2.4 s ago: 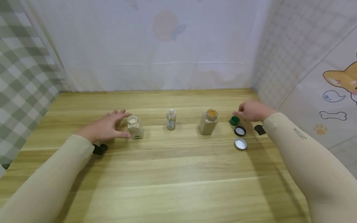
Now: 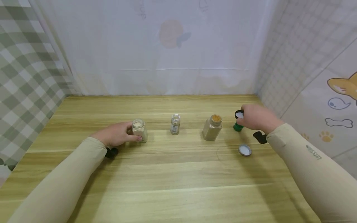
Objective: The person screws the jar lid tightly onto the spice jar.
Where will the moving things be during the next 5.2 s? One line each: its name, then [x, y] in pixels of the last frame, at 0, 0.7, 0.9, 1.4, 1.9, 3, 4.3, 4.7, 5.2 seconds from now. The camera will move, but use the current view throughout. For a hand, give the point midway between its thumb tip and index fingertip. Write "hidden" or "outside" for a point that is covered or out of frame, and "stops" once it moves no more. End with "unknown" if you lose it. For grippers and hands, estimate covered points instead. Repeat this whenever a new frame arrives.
black jar lid with white liner: [240, 115] [208, 107] [199, 109] [176, 118] [162, 121] [151, 125] stops
right hand: [246, 120] [215, 113] [205, 115] [181, 123] [168, 127] [157, 129] [154, 129] stops

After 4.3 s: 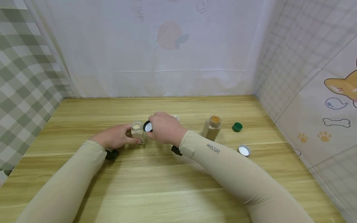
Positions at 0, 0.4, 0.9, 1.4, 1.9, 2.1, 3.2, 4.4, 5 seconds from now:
black jar lid with white liner: [148, 126] [148, 126] [148, 126] [147, 125] [146, 124] [145, 124] [140, 124] [137, 125] [136, 125]
right hand: [154, 131] [154, 131] [153, 130] [151, 129] [147, 129] [146, 128] [142, 129] [139, 129] [138, 129]

